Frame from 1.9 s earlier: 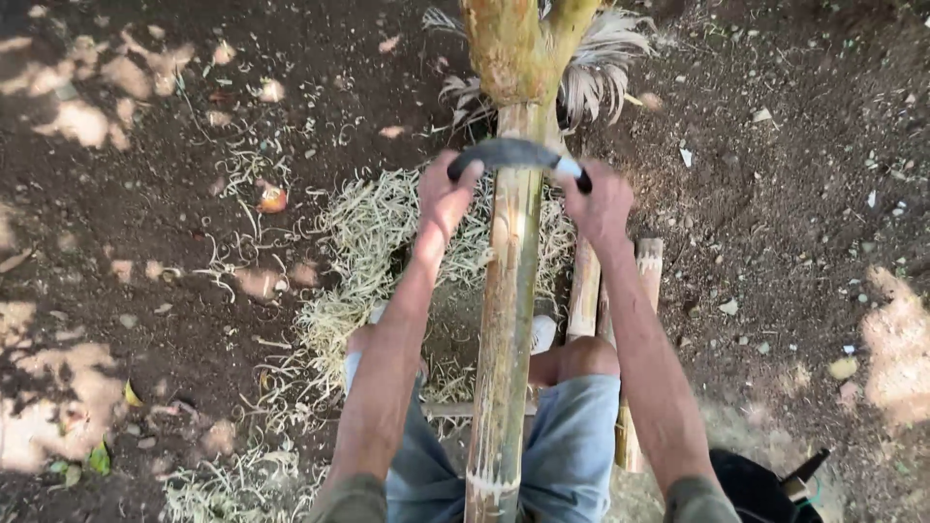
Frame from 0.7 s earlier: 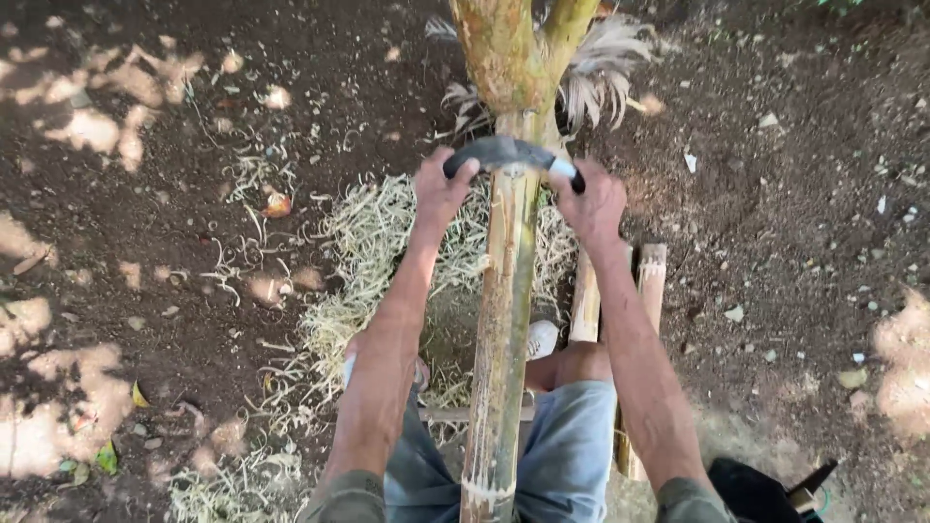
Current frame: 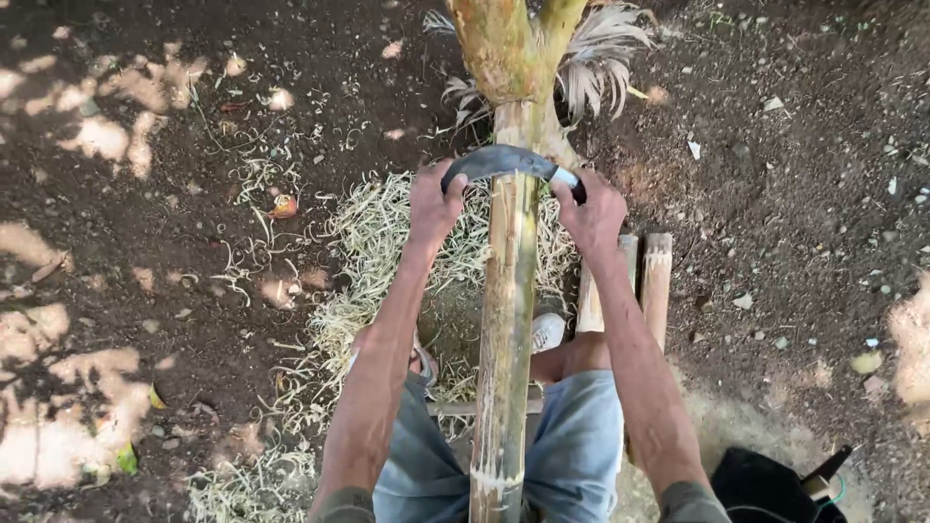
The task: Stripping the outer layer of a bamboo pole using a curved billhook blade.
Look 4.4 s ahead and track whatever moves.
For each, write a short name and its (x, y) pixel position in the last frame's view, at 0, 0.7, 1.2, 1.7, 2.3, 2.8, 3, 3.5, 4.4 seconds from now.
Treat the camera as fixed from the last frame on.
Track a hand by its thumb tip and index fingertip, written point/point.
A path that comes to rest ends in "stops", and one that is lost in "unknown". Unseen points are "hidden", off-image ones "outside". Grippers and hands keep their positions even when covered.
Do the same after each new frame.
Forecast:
curved billhook blade: (514, 158) (524, 117) (525, 140) (524, 157) (525, 111) (522, 138) (522, 128) stops
left hand: (462, 178)/(462, 179) (475, 131)/(460, 128) (476, 147)/(465, 147) (476, 161)/(468, 163) (476, 116)/(462, 108) (476, 141)/(463, 137) (474, 137)/(461, 131) (474, 144)/(466, 126) (478, 137)/(467, 125)
right hand: (555, 183)/(572, 175) (568, 149)/(582, 146) (568, 172)/(584, 174) (565, 189)/(585, 190) (562, 145)/(576, 149) (562, 174)/(578, 187) (564, 163)/(575, 166) (562, 167)/(578, 169) (560, 168)/(568, 169)

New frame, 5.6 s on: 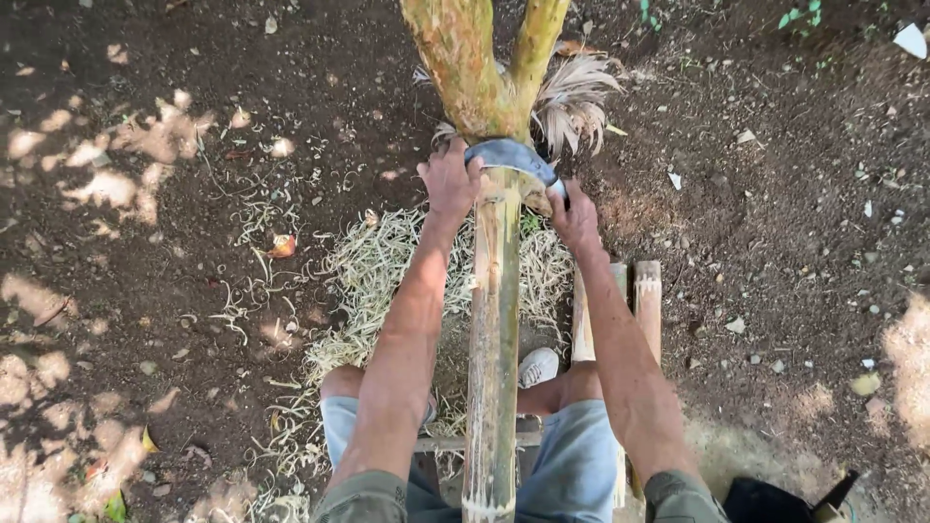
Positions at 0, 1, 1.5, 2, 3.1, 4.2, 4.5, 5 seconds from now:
curved billhook blade: (517, 155) (521, 208) (517, 145) (516, 186) (525, 227) (529, 300) (530, 245) (525, 208)
left hand: (476, 160)/(464, 146) (476, 207)/(469, 209) (475, 148)/(462, 136) (480, 181)/(469, 184) (478, 229)/(483, 212) (502, 296)/(497, 300) (496, 236)/(491, 231) (490, 209)/(491, 210)
right hand: (552, 187)/(557, 195) (554, 239)/(564, 240) (549, 180)/(560, 184) (548, 222)/(551, 231) (546, 243)/(552, 238) (533, 311)/(544, 288) (540, 258)/(551, 258) (524, 221)/(549, 201)

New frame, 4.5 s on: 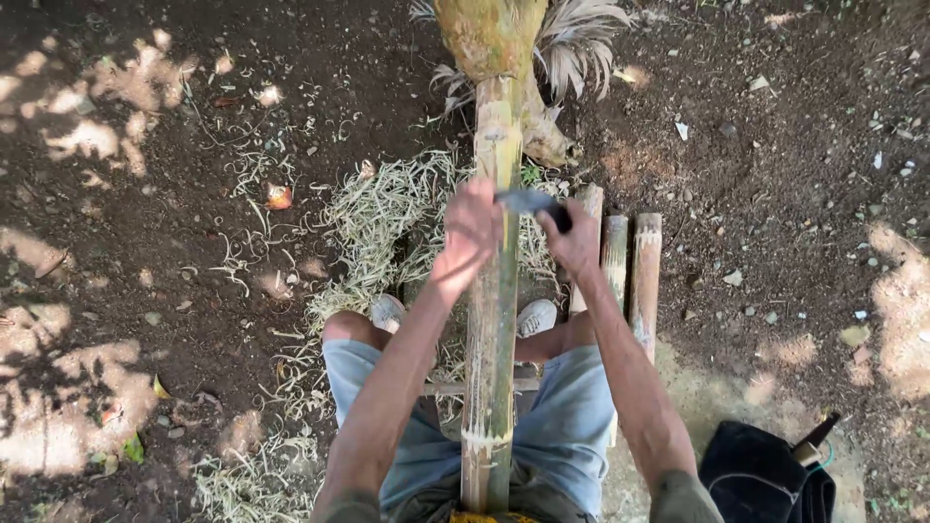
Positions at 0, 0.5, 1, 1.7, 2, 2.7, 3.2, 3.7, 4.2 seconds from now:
curved billhook blade: (529, 200) (525, 161) (529, 243) (530, 177) (532, 243) (559, 169) (520, 123) (524, 167) (521, 239)
left hand: (494, 190)/(489, 185) (488, 161)/(489, 163) (487, 259)/(478, 227) (497, 171)/(496, 177) (497, 244)/(494, 247) (494, 147)/(494, 144) (474, 128)/(480, 122) (479, 176)/(482, 174) (472, 254)/(477, 255)
right hand: (539, 214)/(551, 215) (523, 175)/(550, 153) (529, 255)/(547, 231) (522, 188)/(547, 179) (525, 258)/(543, 249) (565, 188)/(580, 209) (519, 134)/(554, 136) (521, 181)/(556, 181) (518, 252)/(549, 246)

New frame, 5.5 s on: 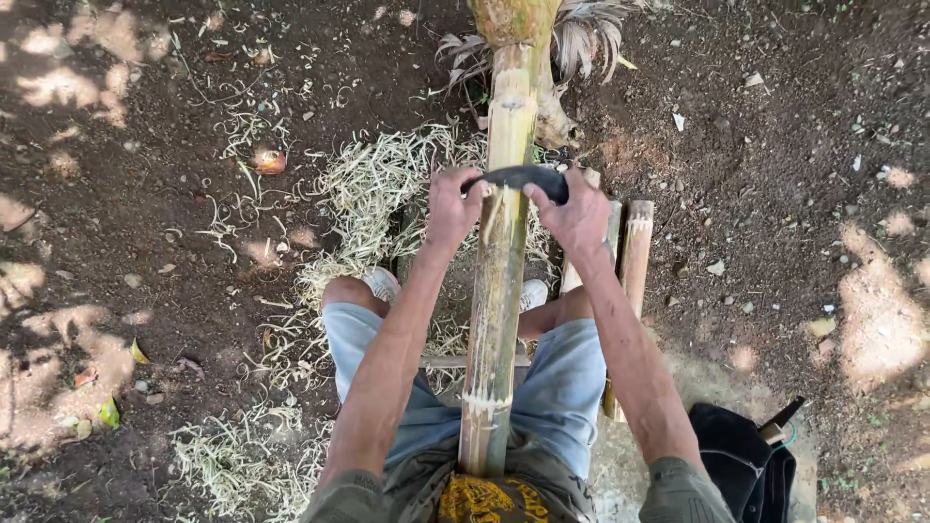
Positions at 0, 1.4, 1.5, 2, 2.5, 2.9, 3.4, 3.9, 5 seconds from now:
curved billhook blade: (527, 177) (518, 144) (518, 165) (518, 212) (515, 204) (520, 113) (512, 205) (516, 149) (512, 238)
left hand: (480, 190)/(486, 188) (484, 161)/(487, 153) (485, 176)/(490, 167) (478, 218)/(482, 219) (463, 210)/(463, 210) (466, 126)/(471, 120) (466, 204)/(470, 200) (467, 151)/(465, 154) (455, 241)/(455, 243)
right hand: (526, 189)/(561, 190) (530, 161)/(552, 130) (531, 179)/(553, 150) (526, 226)/(549, 196) (544, 237)/(546, 206) (560, 147)/(568, 132) (551, 245)/(562, 223) (559, 184)/(563, 169) (556, 270)/(561, 251)

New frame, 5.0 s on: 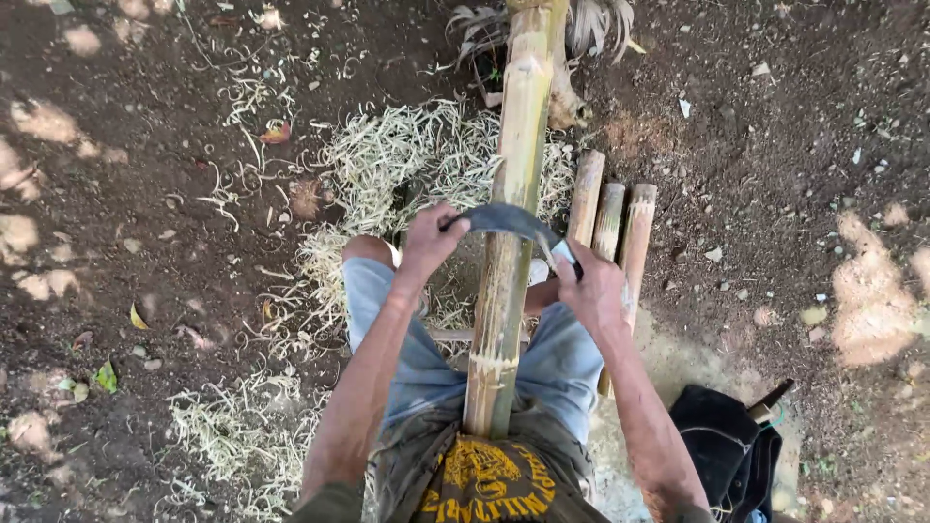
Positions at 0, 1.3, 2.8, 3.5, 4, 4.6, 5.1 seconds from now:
curved billhook blade: (519, 221) (540, 205) (536, 67) (531, 185) (533, 122) (533, 163) (529, 178)
long partly stripped bamboo pole: (510, 222) (515, 254) (506, 232) stops
left hand: (461, 224)/(461, 225) (515, 337)/(467, 287) (480, 74)/(468, 71) (478, 193)/(468, 188) (478, 133)/(470, 142) (477, 169)/(471, 164) (470, 183)/(467, 193)
right hand: (562, 254)/(567, 234) (578, 265)/(583, 255) (574, 87)/(583, 82) (568, 217)/(580, 206) (571, 147)/(581, 144) (570, 196)/(577, 189) (565, 210)/(575, 202)

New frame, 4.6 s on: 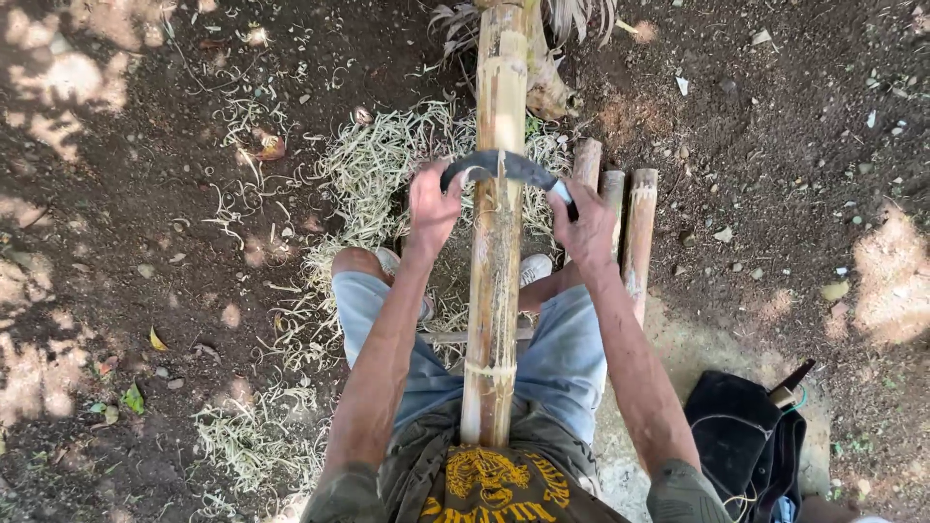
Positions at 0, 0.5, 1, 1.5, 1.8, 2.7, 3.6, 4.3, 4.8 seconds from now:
curved billhook blade: (514, 166) (512, 181) (513, 190) (514, 194) (515, 171) (518, 210) (524, 220) (519, 168) (517, 150)
left hand: (459, 176)/(453, 171) (455, 190)/(452, 200) (456, 199)/(455, 201) (458, 203)/(451, 203) (461, 169)/(450, 174) (461, 210)/(457, 215) (471, 221)/(466, 219) (408, 184)/(406, 167) (467, 150)/(465, 139)
right hand: (553, 196)/(560, 189) (549, 211)/(559, 202) (551, 212)/(558, 205) (551, 223)/(558, 214) (553, 193)/(556, 191) (553, 232)/(559, 223) (561, 242)/(565, 238) (561, 215)/(571, 212) (553, 185)/(565, 177)

